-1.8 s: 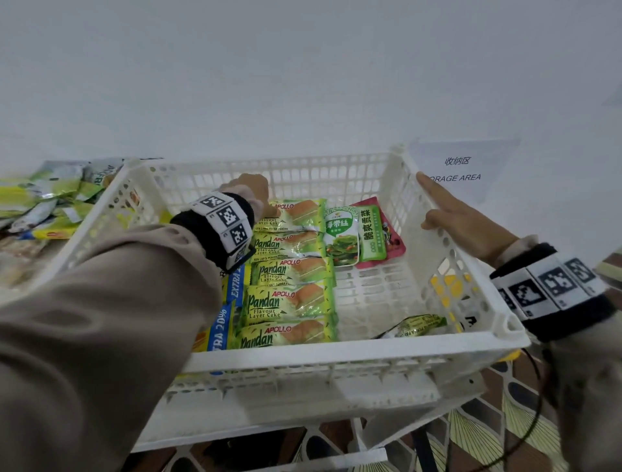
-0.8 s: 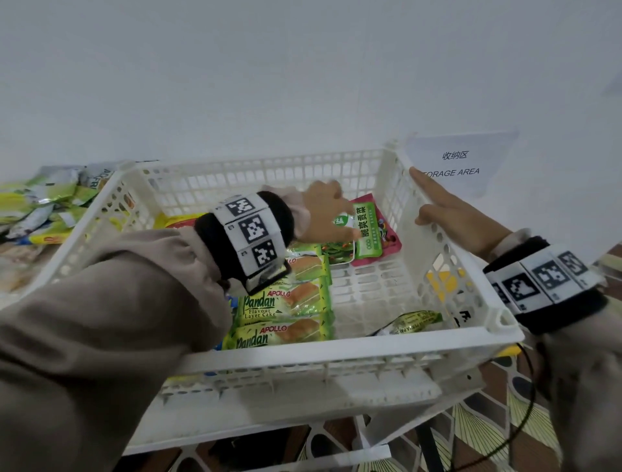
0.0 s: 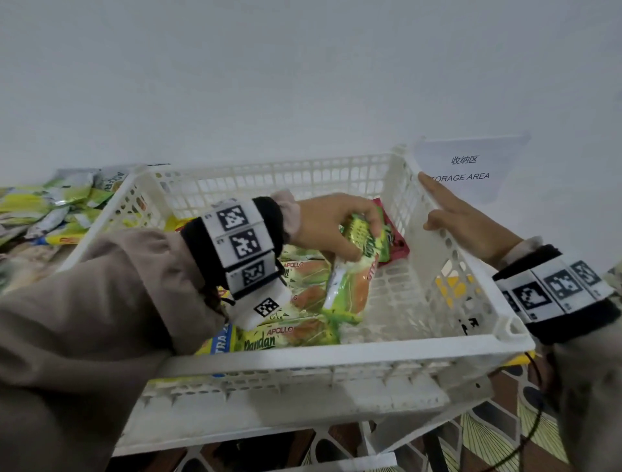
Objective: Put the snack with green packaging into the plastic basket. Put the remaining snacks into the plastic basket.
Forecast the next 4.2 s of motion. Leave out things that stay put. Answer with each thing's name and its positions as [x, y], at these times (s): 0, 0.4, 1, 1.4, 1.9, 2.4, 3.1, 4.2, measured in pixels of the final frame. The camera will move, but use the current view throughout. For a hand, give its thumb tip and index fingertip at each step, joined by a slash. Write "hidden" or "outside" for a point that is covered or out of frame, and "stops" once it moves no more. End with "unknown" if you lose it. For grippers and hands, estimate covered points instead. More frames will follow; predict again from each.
green Pandan cake packet: [354, 272] [306, 259] [296, 318] [303, 315] [301, 330] [296, 331] [290, 328] hidden
left hand: [359, 252]/[374, 234] [316, 238]/[314, 217] [278, 320]/[290, 290] [289, 330]/[300, 301] [294, 345]/[310, 310] [279, 354]/[330, 315] [291, 327]/[339, 292] outside
right hand: [423, 221]/[412, 172] [424, 221]/[413, 173] [419, 224]/[413, 173] [419, 222]/[415, 172] [418, 224]/[414, 172] [425, 222]/[414, 173] [423, 225]/[419, 175] outside

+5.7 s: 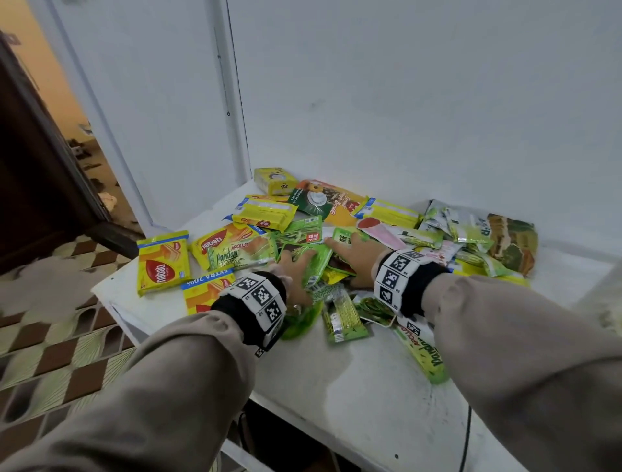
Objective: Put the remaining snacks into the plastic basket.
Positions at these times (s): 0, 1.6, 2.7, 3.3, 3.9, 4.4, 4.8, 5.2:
green vegetable snack pouch: hidden hidden [414, 178] outside outside outside stops
white and green seaweed pouch: hidden hidden [397, 237] outside outside outside stops
green Pandan cake packet: hidden hidden [516, 222] outside outside outside outside outside
white and red snack packet: hidden hidden [618, 279] outside outside outside outside outside
left hand: [309, 301]/[312, 250] [315, 242]/[303, 261] [388, 219]/[411, 158] outside outside outside outside outside
right hand: [349, 284]/[326, 236] [389, 251]/[375, 242] [600, 188]/[598, 177] outside outside outside outside outside

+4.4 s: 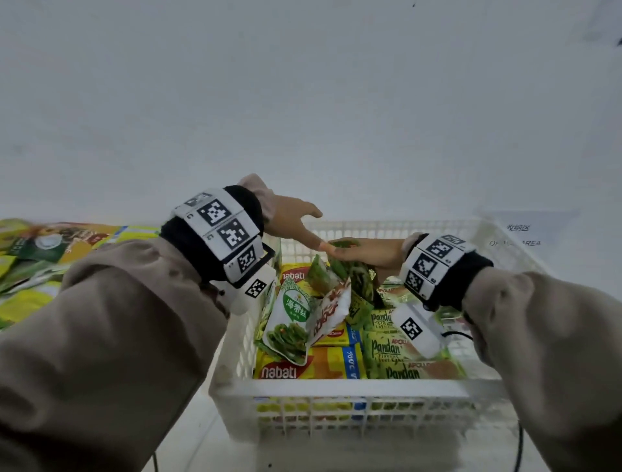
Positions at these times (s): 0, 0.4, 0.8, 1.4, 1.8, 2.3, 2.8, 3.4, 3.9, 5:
green vegetable snack pouch: [354, 268] [358, 266] [371, 254] [448, 252] [445, 281] [445, 288] [441, 286] [421, 273] [421, 273] hidden
green vegetable snack pouch: [273, 269] [273, 269] [273, 269] [273, 269] [273, 269] [273, 269] [273, 269] [273, 269] [265, 277] [452, 278]
green Pandan cake packet: [325, 277] [333, 289] stops
white and red snack packet: [330, 311] [349, 326] stops
left hand: [327, 244]/[319, 210] [266, 238]/[263, 220] [264, 248]/[272, 228] [266, 243]/[271, 230] [263, 242]/[273, 230] [264, 244]/[274, 232] [264, 242]/[275, 230] [264, 244]/[274, 231] [264, 252]/[266, 237] [263, 243]/[274, 230]
right hand: [316, 247]/[324, 248] [354, 247]/[352, 250] [380, 234]/[375, 230] [460, 240]/[460, 240] [475, 290]/[469, 292] [448, 321]/[424, 270] [450, 327]/[425, 268] [359, 259]/[339, 226] [296, 282]/[274, 268] [470, 252]/[475, 234]

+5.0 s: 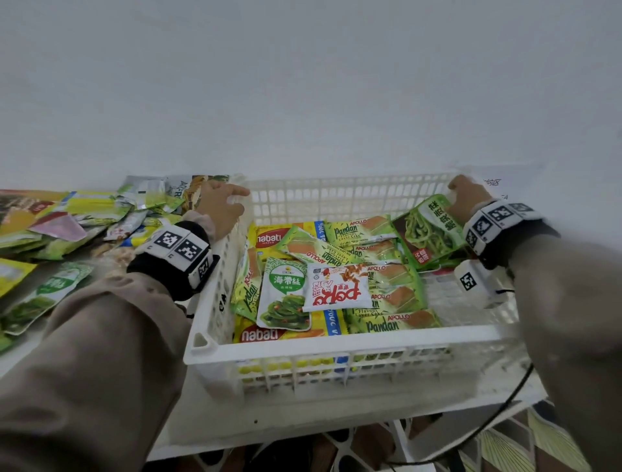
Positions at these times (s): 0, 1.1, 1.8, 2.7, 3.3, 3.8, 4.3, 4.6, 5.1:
green vegetable snack pouch: [431, 232] [404, 229] stops
green Pandan cake packet: [249, 284] [249, 284] [251, 249] [385, 248] [369, 252] [365, 248] stops
green Pandan cake packet: [316, 250] [316, 250] [316, 250] [316, 250] [316, 250] [316, 250] [316, 250] [298, 252] [317, 207]
right hand: [446, 206]/[452, 188] [358, 219]/[343, 189] [269, 222]/[268, 216] [395, 237]/[392, 235] [379, 235]/[367, 235] [368, 259]/[343, 240] [317, 231]/[297, 215] [282, 264]/[261, 229] [316, 200]/[323, 180]

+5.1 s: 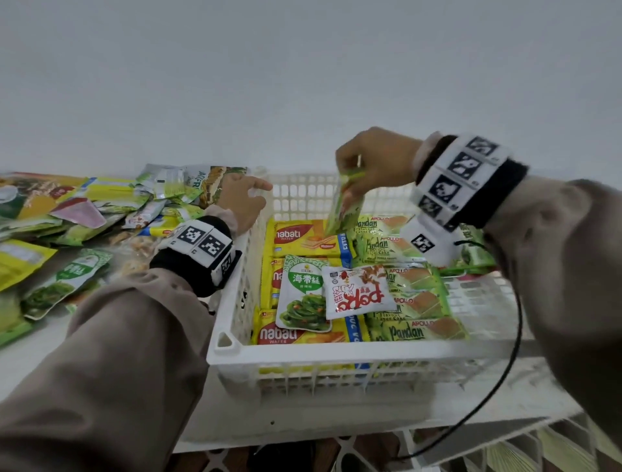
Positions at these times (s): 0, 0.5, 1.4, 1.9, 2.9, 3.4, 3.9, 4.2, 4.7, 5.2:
white and green seaweed pouch: [303, 294] [303, 294] [303, 294] [303, 295] [478, 249] [503, 308] [507, 305] stops
green Pandan cake packet: [345, 204] [414, 264] [415, 300] [412, 299] [407, 298] stops
white and red snack packet: [359, 290] [359, 290] [359, 290] [359, 290] [359, 290] [359, 290] [359, 290] [355, 301] [355, 282] [448, 203]
left hand: [256, 198]/[269, 186] [255, 198]/[268, 189] [253, 198]/[267, 189] [254, 198]/[270, 190] [254, 199]/[268, 189] [254, 198]/[268, 187] [255, 198]/[269, 186] [255, 198]/[271, 189] [284, 198]/[268, 191] [414, 190]/[416, 179]
right hand: [342, 197]/[350, 176] [427, 240]/[428, 234] [413, 284]/[414, 274] [290, 293]/[302, 263] [460, 210]/[452, 215] [490, 279]/[480, 277] [453, 256]/[444, 246] [329, 277]/[324, 262] [330, 262]/[337, 256] [437, 155]/[434, 168]

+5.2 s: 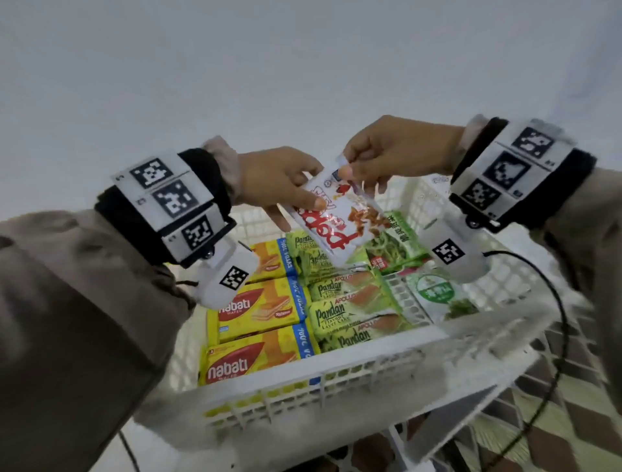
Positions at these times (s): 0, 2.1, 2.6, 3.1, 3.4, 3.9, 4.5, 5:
white and red snack packet: [337, 214] [413, 297] [413, 297] hidden hidden hidden hidden hidden
left hand: [326, 203]/[328, 193] [432, 232]/[413, 210] unknown
right hand: [338, 169]/[342, 180] [448, 214]/[439, 192] unknown

